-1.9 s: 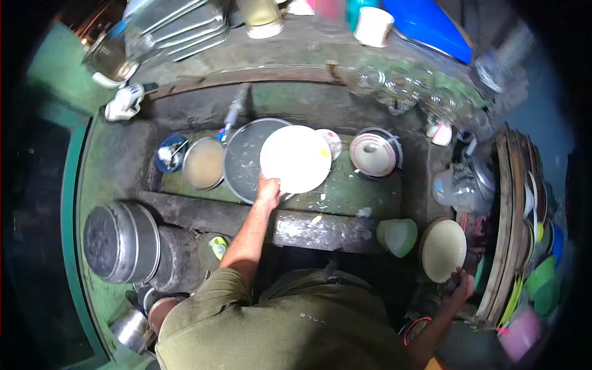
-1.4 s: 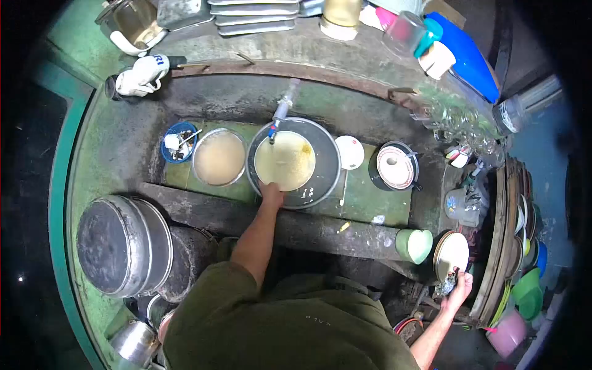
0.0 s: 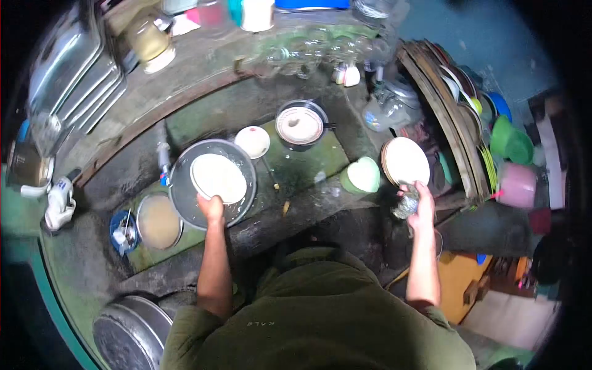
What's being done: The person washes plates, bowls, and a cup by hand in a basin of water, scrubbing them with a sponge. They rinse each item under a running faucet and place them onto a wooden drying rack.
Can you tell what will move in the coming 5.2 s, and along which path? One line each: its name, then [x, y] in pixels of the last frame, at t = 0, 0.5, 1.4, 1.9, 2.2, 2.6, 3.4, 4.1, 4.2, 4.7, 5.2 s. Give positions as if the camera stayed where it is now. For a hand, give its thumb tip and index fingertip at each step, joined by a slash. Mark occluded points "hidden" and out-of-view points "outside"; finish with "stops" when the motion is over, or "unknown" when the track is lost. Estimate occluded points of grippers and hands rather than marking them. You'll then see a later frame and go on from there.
large cream plate: [219, 179] [253, 158] [293, 155] [278, 163] [270, 163] [268, 165] [275, 160] [292, 139] [298, 151] [296, 157] [280, 174]
dark green scrubbing sponge: [405, 203] hidden hidden [254, 173] [271, 188] [280, 169] [263, 179] [279, 174] [281, 173] [293, 170] [298, 170]
left hand: [214, 194]/[212, 185] [253, 176]/[242, 164] [254, 176]/[258, 163] [243, 186]/[250, 171] [238, 192]/[239, 176] [238, 189]/[236, 173] [250, 189]/[246, 173] [311, 178]/[296, 154] [284, 167]/[260, 152] [287, 171]/[278, 161] [286, 186]/[276, 180]
right hand: [418, 182]/[413, 181] [351, 179]/[351, 175] [271, 187]/[259, 158] [256, 168]/[246, 140] [285, 204]/[275, 187] [295, 184]/[282, 166] [282, 192]/[265, 180] [303, 150]/[293, 145] [323, 142]/[311, 136] [295, 170]/[291, 160] [285, 135]/[280, 132]

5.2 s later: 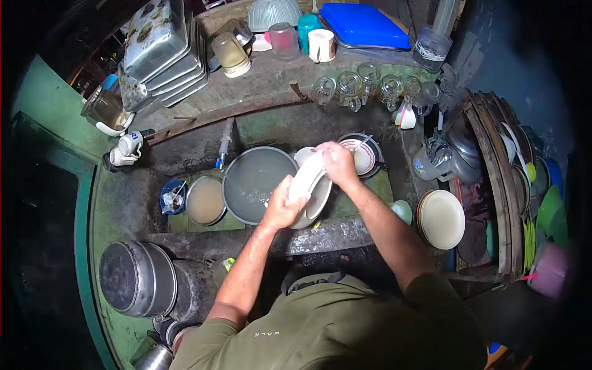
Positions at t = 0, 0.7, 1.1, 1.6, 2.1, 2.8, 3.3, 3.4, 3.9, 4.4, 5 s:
large cream plate: [310, 188] [293, 165] [323, 190] [419, 212] [444, 216] stops
dark green scrubbing sponge: [317, 185] [325, 188] [337, 163] [430, 249] hidden hidden [358, 181] [348, 178] [309, 186] [355, 196] [314, 202]
metal spoon: [362, 144] [362, 144] [362, 144] [362, 144] [362, 144] [355, 151] [363, 189] [350, 193] [304, 189] [338, 203] [296, 190]
left hand: [305, 196]/[299, 189] [255, 166]/[273, 154] [315, 202]/[307, 185] [399, 238]/[416, 236] [359, 161]/[358, 160] [351, 159]/[352, 157] [350, 184]/[352, 185] [336, 186]/[340, 180] [308, 195]/[304, 189] [334, 209]/[334, 212] [299, 197]/[303, 200]
right hand: [320, 155]/[317, 151] [325, 181]/[324, 171] [340, 148]/[335, 144] [442, 222]/[429, 216] [458, 236]/[463, 238] [464, 221]/[465, 220] [357, 158]/[359, 156] [350, 156]/[351, 156] [310, 161]/[311, 163] [356, 170]/[348, 172] [303, 193]/[302, 195]

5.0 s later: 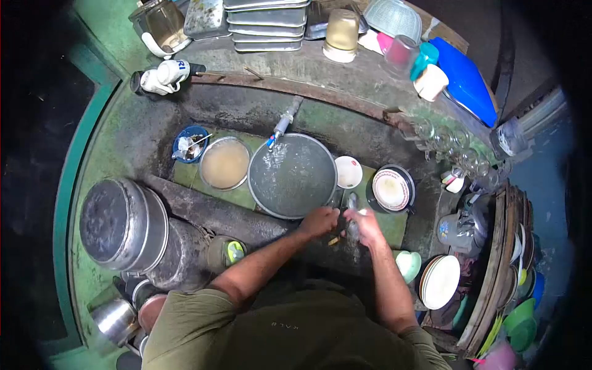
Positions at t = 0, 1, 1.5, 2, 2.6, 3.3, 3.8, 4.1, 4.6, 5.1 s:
dark green scrubbing sponge: [352, 227] [358, 362] [366, 346] hidden hidden hidden hidden hidden hidden hidden
metal spoon: [342, 209] [280, 184] [279, 171] [277, 175] [276, 180] [478, 232] hidden hidden hidden hidden
white bowl with red patterned rim: [390, 190] [390, 190] [390, 190] [390, 190] [390, 190] [390, 190] [390, 190] [390, 188] [379, 207] [286, 175]
left hand: [340, 216]/[341, 218] [284, 164]/[283, 158] [271, 151]/[275, 146] [266, 147]/[267, 145] [276, 157]/[278, 161] [473, 224]/[475, 219] [385, 201]/[376, 200] [381, 198]/[379, 193] [366, 207]/[366, 202] [281, 189]/[276, 180]
right hand: [346, 213]/[343, 214] [362, 356]/[362, 357] [369, 342]/[366, 343] [384, 339]/[382, 338] [351, 347]/[350, 348] [366, 351]/[366, 351] [379, 358]/[375, 359] [388, 359]/[387, 362] [382, 353]/[380, 354] [370, 354]/[369, 355]

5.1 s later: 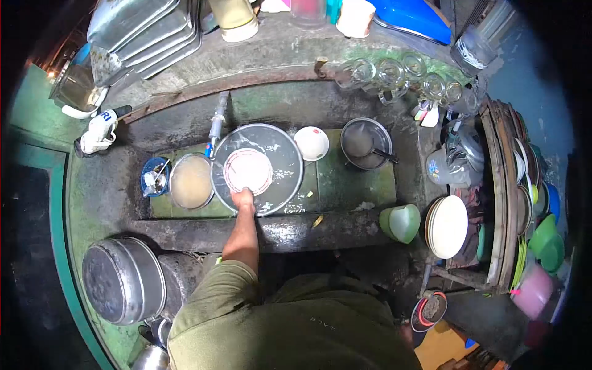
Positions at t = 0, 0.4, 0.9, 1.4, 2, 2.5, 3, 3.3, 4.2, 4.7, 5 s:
dark green scrubbing sponge: hidden [402, 294] [393, 214] [376, 213] [336, 211] [360, 187] hidden hidden [382, 177] [391, 189] [395, 197]
white bowl with red patterned rim: [248, 172] [285, 163] [298, 167] [350, 179] [351, 187] [353, 201] [352, 179] [352, 191] [350, 190] [353, 181] [371, 188]
left hand: [248, 187]/[241, 180] [271, 176]/[270, 152] [285, 183]/[280, 167] [318, 180]/[325, 172] [321, 184]/[326, 176] [324, 195]/[328, 183] [348, 210]/[346, 184] [318, 183]/[326, 174] [339, 206]/[336, 184] [342, 182]/[344, 171] [365, 214]/[366, 203]
right hand: [398, 319]/[398, 320] [410, 282]/[408, 277] [390, 217]/[394, 216] [338, 198]/[337, 178] [335, 208]/[330, 187] [355, 182]/[355, 161] [352, 175]/[337, 171] [383, 191]/[369, 183] [381, 160]/[375, 157] [377, 192]/[377, 185] [400, 166]/[394, 163]

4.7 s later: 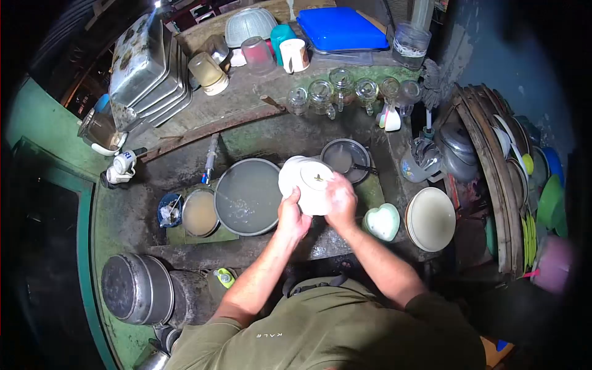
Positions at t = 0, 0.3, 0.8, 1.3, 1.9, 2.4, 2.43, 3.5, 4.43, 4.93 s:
dark green scrubbing sponge: [337, 184] [340, 189] [363, 205] [380, 217] [380, 224] stops
white bowl with red patterned rim: [308, 185] [322, 187] [334, 195] [276, 205] [268, 193] [234, 190] [233, 190] [232, 191] [238, 188] [232, 200]
left hand: [295, 186]/[301, 179] [319, 209]/[319, 201] [309, 218]/[304, 205] [258, 208]/[258, 201] [255, 198]/[256, 183] [216, 195]/[218, 193] [214, 196]/[217, 193] [218, 195]/[219, 189] [222, 187]/[229, 186] [214, 201]/[222, 197]
right hand: [328, 189]/[327, 184] [345, 164]/[343, 164] [353, 209]/[352, 196] [370, 207]/[376, 208] [292, 191]/[293, 191] [228, 206]/[228, 192] [224, 202]/[225, 187] [216, 200]/[213, 186] [229, 210]/[227, 201] [238, 200]/[238, 201]

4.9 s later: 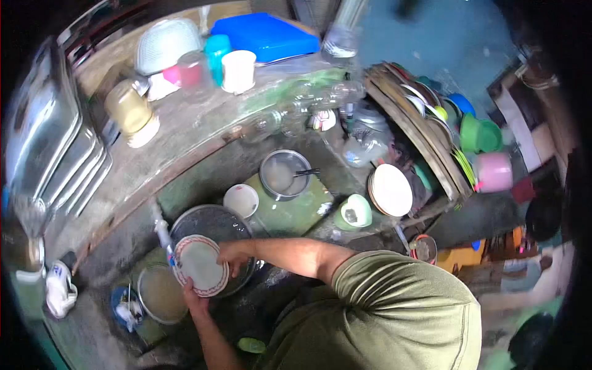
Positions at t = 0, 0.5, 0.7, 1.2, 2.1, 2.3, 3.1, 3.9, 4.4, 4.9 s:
dark green scrubbing sponge: [352, 215] [352, 215] [352, 215] [352, 215] [352, 215] [352, 215] [352, 215] [339, 204] [324, 202] [306, 200]
white bowl with red patterned rim: [201, 265] [387, 155] [437, 139] [439, 129] [442, 133] stops
small white bowl with red flowers: [240, 201] [240, 201] [240, 201] [240, 201] [241, 200] [239, 204] [207, 264] [288, 216] [325, 205] [309, 210]
left hand: [184, 278]/[187, 268] [203, 255]/[197, 257] [220, 272]/[219, 275] [248, 266]/[251, 269] [244, 210]/[247, 214] [245, 213]/[244, 212] [209, 270]/[194, 269] [278, 225]/[265, 216] [296, 215]/[296, 206] [293, 216]/[283, 205]
right hand: [217, 264]/[214, 265] [403, 186]/[406, 164] [440, 155]/[442, 143] [449, 138]/[452, 128] [459, 180]/[464, 172] [467, 221]/[470, 214] [369, 206]/[368, 204] [338, 207]/[334, 196] [316, 217]/[312, 207] [300, 203]/[303, 196]

